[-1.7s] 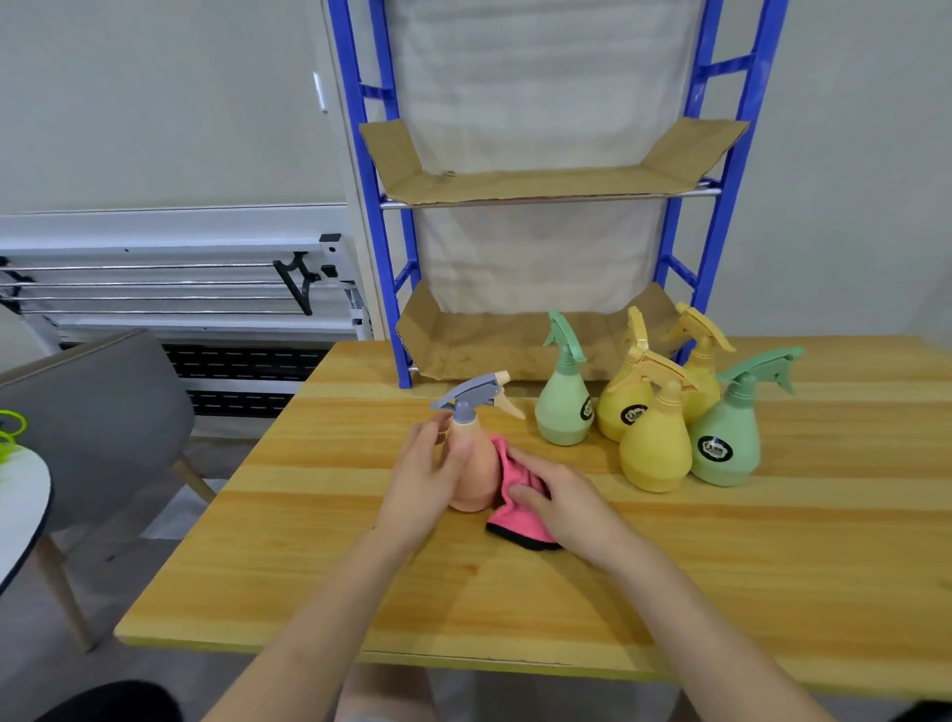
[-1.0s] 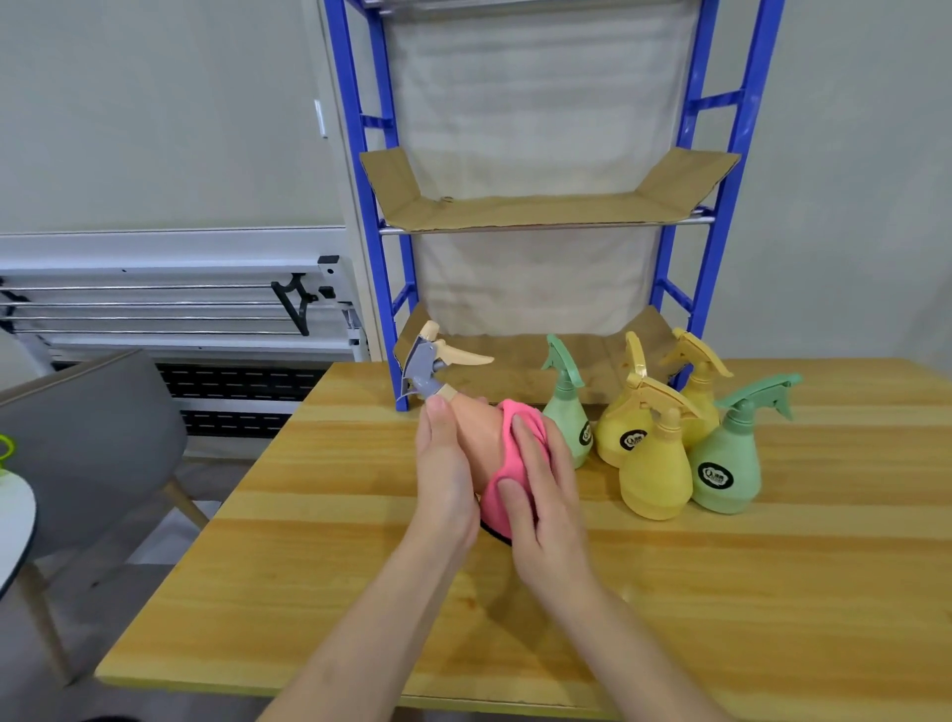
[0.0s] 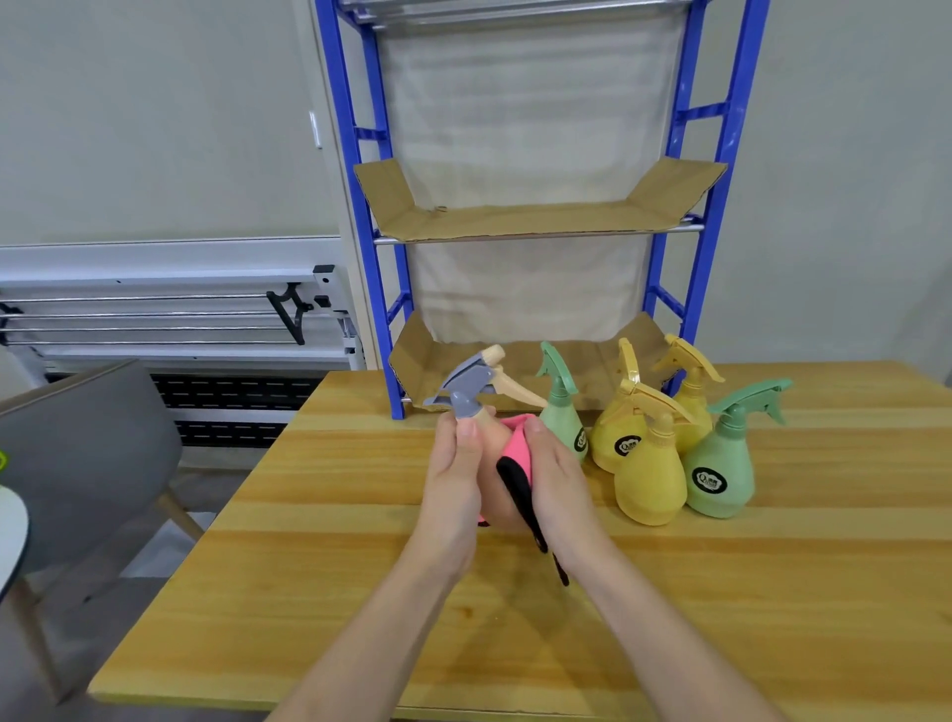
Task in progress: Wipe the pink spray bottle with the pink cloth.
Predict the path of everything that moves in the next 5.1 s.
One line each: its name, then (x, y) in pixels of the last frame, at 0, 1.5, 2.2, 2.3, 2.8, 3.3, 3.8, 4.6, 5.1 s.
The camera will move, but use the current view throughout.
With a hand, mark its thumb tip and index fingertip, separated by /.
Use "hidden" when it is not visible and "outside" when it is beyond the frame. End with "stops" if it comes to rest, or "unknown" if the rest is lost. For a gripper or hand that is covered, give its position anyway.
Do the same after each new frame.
pink spray bottle: (492, 450) (501, 416) (507, 413) (513, 409) (490, 433) (515, 431) (518, 439) (573, 471) (549, 473)
pink cloth with black trim: (516, 469) (528, 475) (512, 473) (508, 475) (519, 479) (538, 478) (561, 508) (623, 499) (424, 514)
left hand: (474, 417)/(496, 412) (487, 392)/(482, 368) (500, 392)/(511, 384) (513, 401)/(524, 388) (486, 396)/(502, 396) (512, 414)/(513, 392) (507, 417)/(505, 422) (566, 452)/(554, 431) (361, 508)/(371, 492)
right hand: (533, 417)/(494, 430) (542, 440)/(538, 408) (504, 465)/(545, 403) (506, 454)/(535, 399) (530, 449)/(512, 418) (543, 458)/(549, 419) (575, 480)/(570, 474) (635, 480)/(626, 468) (416, 481)/(417, 478)

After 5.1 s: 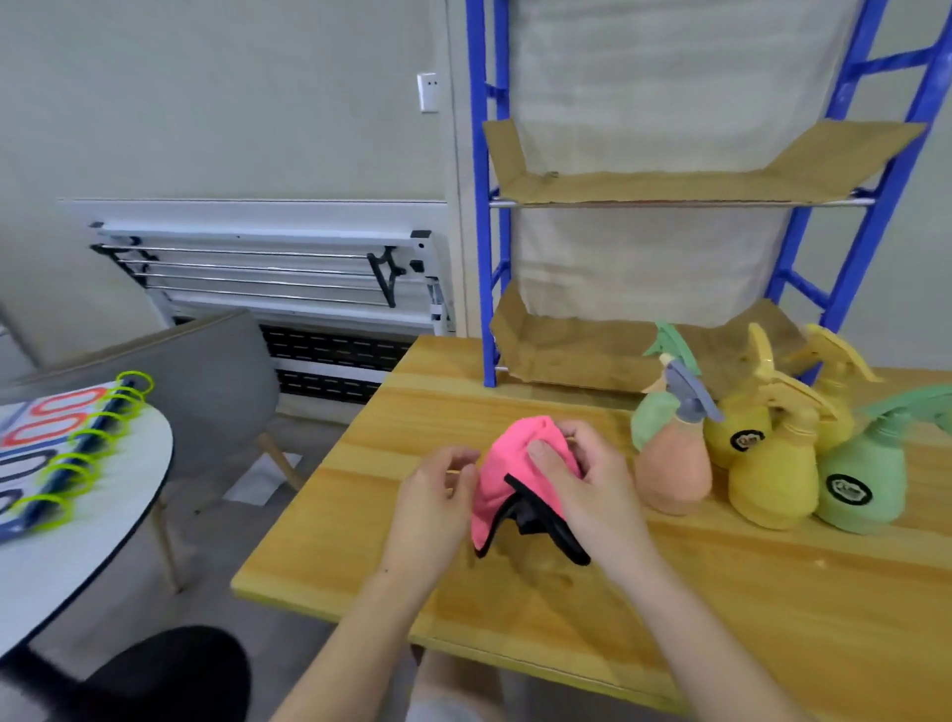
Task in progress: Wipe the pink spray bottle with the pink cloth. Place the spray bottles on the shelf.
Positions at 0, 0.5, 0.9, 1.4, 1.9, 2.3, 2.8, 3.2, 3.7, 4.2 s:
pink spray bottle: (675, 454) (675, 454) (675, 454) (675, 454) (675, 454) (675, 454) (697, 460) (690, 460) (678, 464) (634, 428)
pink cloth with black trim: (524, 479) (380, 504) (345, 519) (316, 531) (327, 536) stops
yellow spray bottle: (776, 469) (776, 469) (776, 469) (776, 469) (776, 469) (776, 469) (776, 469) (757, 470) (736, 475) (684, 443)
left hand: (469, 465)/(478, 451) (297, 487)/(314, 476) (269, 502)/(291, 488) (260, 509)/(282, 493) (417, 448)/(429, 431) (592, 429)/(602, 415) (707, 434)/(667, 409) (681, 433)/(662, 415) (668, 436)/(647, 414) (613, 417)/(602, 395)
right hand: (533, 445)/(533, 442) (346, 469)/(354, 458) (339, 526)/(318, 492) (309, 551)/(307, 501) (481, 467)/(476, 447) (673, 439)/(664, 421) (804, 451)/(818, 428) (802, 444)/(844, 418) (753, 451)/(824, 419) (693, 418)/(704, 406)

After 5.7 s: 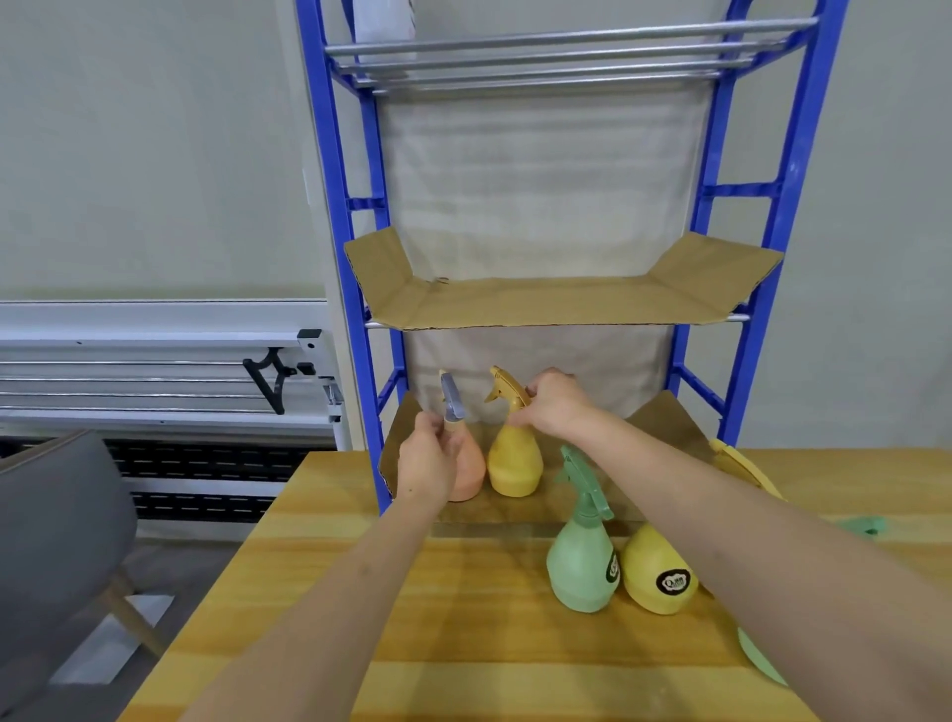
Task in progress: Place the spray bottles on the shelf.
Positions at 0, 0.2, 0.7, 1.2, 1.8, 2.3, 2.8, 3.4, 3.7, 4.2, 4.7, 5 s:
green spray bottle: (583, 548) (583, 548) (584, 557) (586, 449) (577, 448) (588, 445) stops
yellow spray bottle: (659, 563) (659, 563) (659, 563) (659, 563) (659, 563) (659, 563) (687, 561) (683, 541) (615, 383) (461, 221) (452, 262) (453, 261)
green spray bottle: (773, 640) (773, 640) (773, 640) (773, 640) (773, 640) (773, 640) (825, 637) (791, 575) (720, 402) (550, 235) (522, 262) (521, 260)
left hand: (453, 435)/(440, 420) (451, 447)/(447, 425) (495, 485)/(503, 475) (496, 487)/(507, 477) (495, 479)/(507, 469) (573, 503)/(581, 491) (687, 535)/(657, 509) (673, 531)/(647, 496) (607, 362)/(574, 329) (462, 190)/(448, 181) (454, 229)/(426, 223) (452, 231)/(425, 223)
right hand: (505, 423)/(528, 411) (522, 418)/(542, 392) (570, 505)/(588, 481) (577, 414)/(589, 384) (575, 419)/(590, 398) (655, 439)/(659, 422) (796, 576)/(837, 569) (773, 550)/(791, 532) (710, 375)/(711, 341) (557, 203)/(545, 168) (523, 225)/(530, 211) (525, 224)/(532, 208)

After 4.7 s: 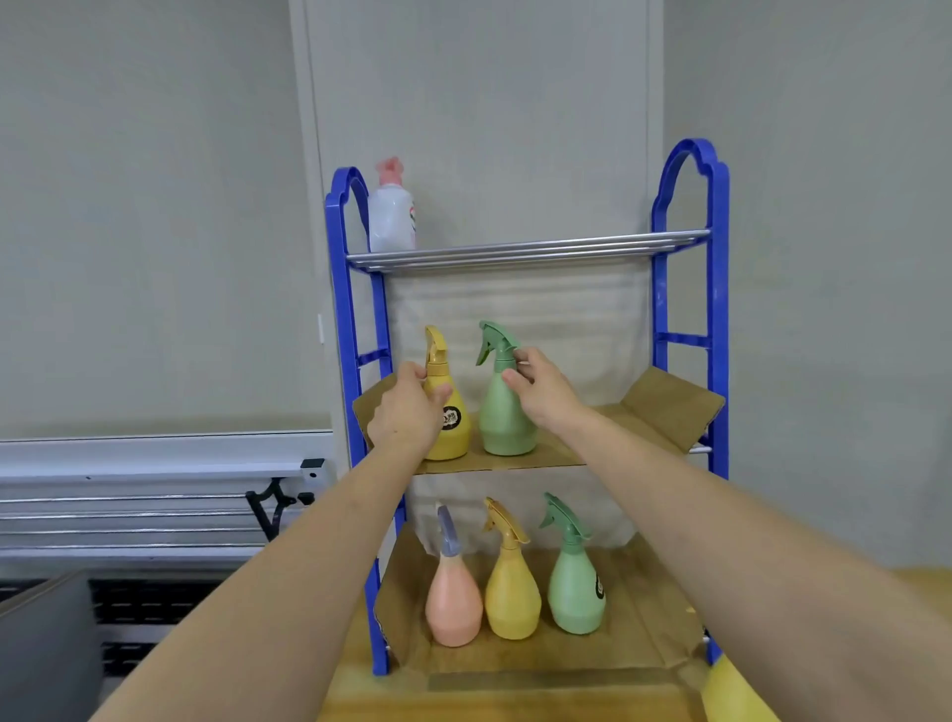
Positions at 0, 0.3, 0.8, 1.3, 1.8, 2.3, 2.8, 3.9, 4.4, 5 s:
yellow spray bottle: (733, 695) (733, 695) (733, 695) (751, 700) (739, 692) (689, 494) (588, 393) (576, 392) stops
left hand: (446, 382)/(423, 376) (444, 383)/(422, 376) (507, 490)/(509, 455) (620, 633)/(620, 601) (615, 608)/(619, 577) (536, 455)/(545, 424) (500, 438)/(511, 417) (506, 503)/(515, 472) (526, 590)/(497, 549) (526, 591)/(495, 551)
right hand: (505, 375)/(510, 361) (506, 373)/(512, 358) (597, 481)/(586, 453) (750, 657)/(755, 621) (719, 666)/(731, 625) (678, 488)/(704, 443) (576, 358)/(590, 324) (609, 454)/(601, 432) (600, 587)/(600, 559) (574, 600)/(596, 566)

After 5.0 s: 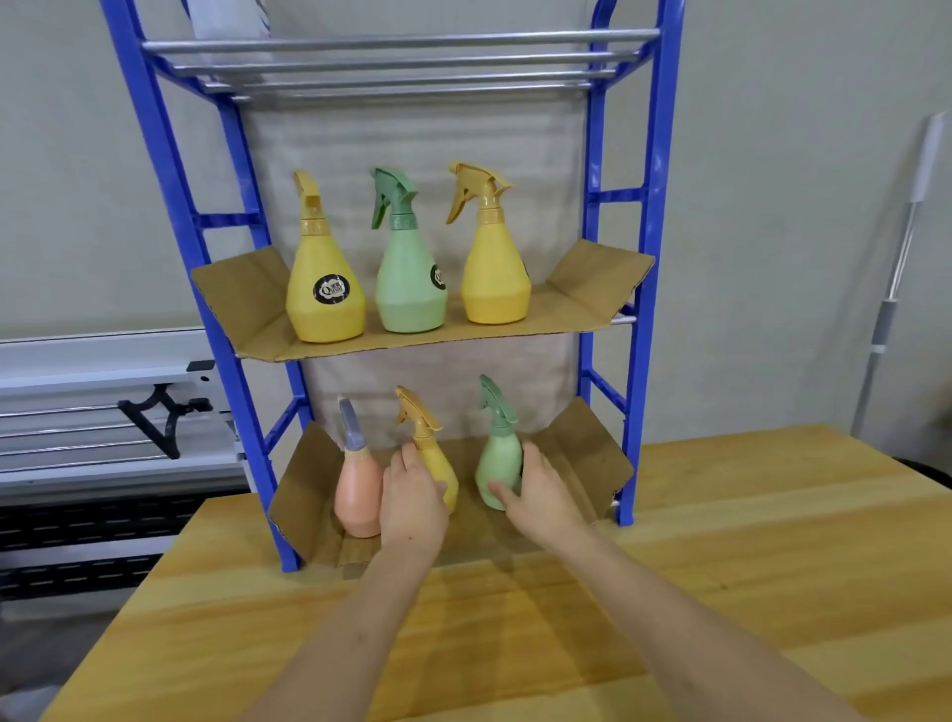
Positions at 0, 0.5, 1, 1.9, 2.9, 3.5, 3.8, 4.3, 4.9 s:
pink spray bottle: (359, 482) (359, 482) (359, 482) (359, 482) (359, 482) (371, 471) (382, 469) stops
green spray bottle: (500, 459) (533, 454) stops
yellow spray bottle: (436, 464) (448, 458) (450, 453) (464, 460) stops
left hand: (442, 478)/(408, 442) (453, 481)/(421, 431) (462, 482)/(425, 429) (479, 494)/(439, 454) (476, 485)/(424, 455) (394, 500)/(342, 473) (400, 498)/(355, 470) (395, 499)/(356, 470) (383, 505)/(352, 474)
right hand: (492, 482)/(515, 448) (518, 476)/(555, 434) (519, 476)/(555, 434) (517, 476)/(557, 440) (518, 479)/(560, 443) (518, 480)/(560, 444) (519, 479)/(559, 442) (521, 483)/(560, 443) (535, 486)/(569, 445)

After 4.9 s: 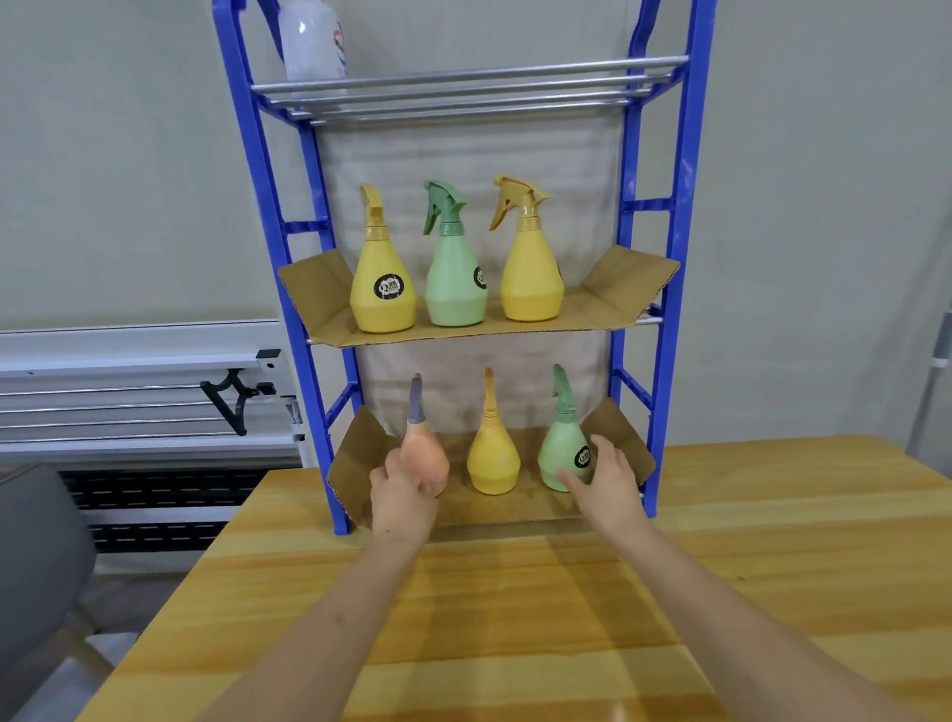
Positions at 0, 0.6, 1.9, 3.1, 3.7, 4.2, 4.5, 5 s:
yellow spray bottle: (531, 265) (531, 265) (558, 266) (562, 267) (564, 265) stops
green spray bottle: (455, 269) (455, 269) (460, 269) (487, 271) stops
left hand: (424, 479)/(398, 451) (440, 320)/(441, 307) (483, 291)/(433, 246) (488, 292)/(460, 248) (488, 292)/(458, 249) (487, 292)/(454, 257) (422, 275)/(387, 255) (409, 297)/(374, 278)
right hand: (562, 471)/(595, 437) (574, 344)/(566, 328) (539, 277)/(577, 257) (550, 274)/(581, 254) (554, 275)/(584, 253) stops

